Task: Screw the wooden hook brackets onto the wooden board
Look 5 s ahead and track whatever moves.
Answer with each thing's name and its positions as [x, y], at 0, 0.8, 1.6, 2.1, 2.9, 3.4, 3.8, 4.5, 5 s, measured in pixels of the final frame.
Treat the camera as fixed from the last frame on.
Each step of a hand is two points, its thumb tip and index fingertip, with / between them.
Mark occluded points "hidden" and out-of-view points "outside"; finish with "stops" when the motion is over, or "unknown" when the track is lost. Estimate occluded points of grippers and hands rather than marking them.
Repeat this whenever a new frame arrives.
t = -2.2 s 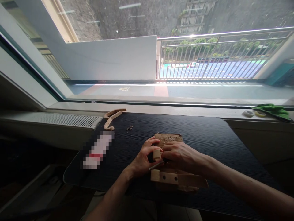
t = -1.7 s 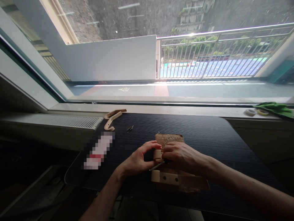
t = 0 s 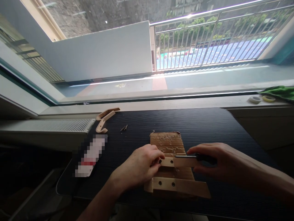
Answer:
black-handled screwdriver: [197, 157] [194, 157] [194, 157] [186, 155] [160, 159] [152, 164] stops
wooden hook bracket: [175, 162] [175, 161] [173, 162] [171, 164] [167, 166] stops
left hand: [160, 163]/[165, 165] [160, 164]/[164, 167] [158, 160]/[160, 165] [157, 162]/[159, 165] [156, 164]/[158, 165] [157, 165]/[156, 166] [159, 165]/[157, 165] [158, 165]/[157, 168] [157, 164]/[156, 167]
right hand: [196, 166]/[187, 155] [195, 163]/[187, 155] [193, 163]/[186, 157] [190, 161]/[181, 156] [175, 158]/[168, 167] [164, 159]/[159, 168] [162, 156]/[156, 168] [159, 158]/[155, 162] [159, 159]/[157, 163]

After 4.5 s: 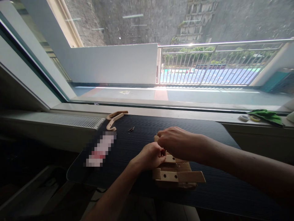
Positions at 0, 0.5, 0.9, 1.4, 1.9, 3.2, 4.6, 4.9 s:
right hand: [169, 147]/[165, 151] [169, 148]/[167, 151] [172, 148]/[169, 153] [170, 150]/[167, 152] [173, 147]/[169, 151] [169, 154]/[170, 157] [172, 150]/[169, 154] [171, 154]/[170, 157]

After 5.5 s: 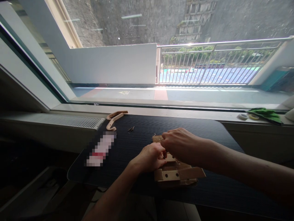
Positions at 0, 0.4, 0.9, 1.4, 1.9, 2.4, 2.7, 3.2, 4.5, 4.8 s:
right hand: [170, 148]/[168, 152] [171, 147]/[170, 151] [173, 148]/[168, 150] [173, 146]/[169, 149] [173, 146]/[170, 149] [173, 145]/[169, 148] [171, 145]/[170, 149] [173, 145]/[172, 150] [177, 146]/[173, 150] [174, 146]/[174, 149]

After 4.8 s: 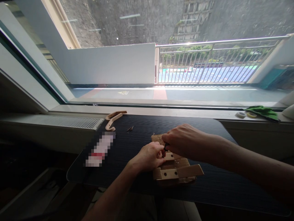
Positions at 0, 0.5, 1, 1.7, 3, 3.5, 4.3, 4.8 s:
right hand: [172, 145]/[172, 148] [172, 144]/[171, 147] [172, 144]/[167, 147] [169, 147]/[169, 148] [172, 147]/[170, 150] [173, 148]/[168, 150] stops

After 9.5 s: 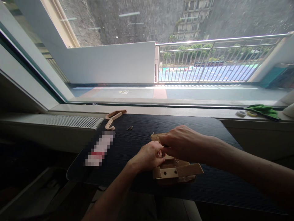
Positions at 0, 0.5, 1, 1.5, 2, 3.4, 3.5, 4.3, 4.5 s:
right hand: [168, 148]/[167, 149] [170, 148]/[166, 149] [172, 148]/[170, 150] [174, 147]/[168, 150] [175, 146]/[169, 150] [169, 148]/[168, 147] [172, 147]/[169, 148] [170, 148]/[166, 148] [173, 147]/[169, 148]

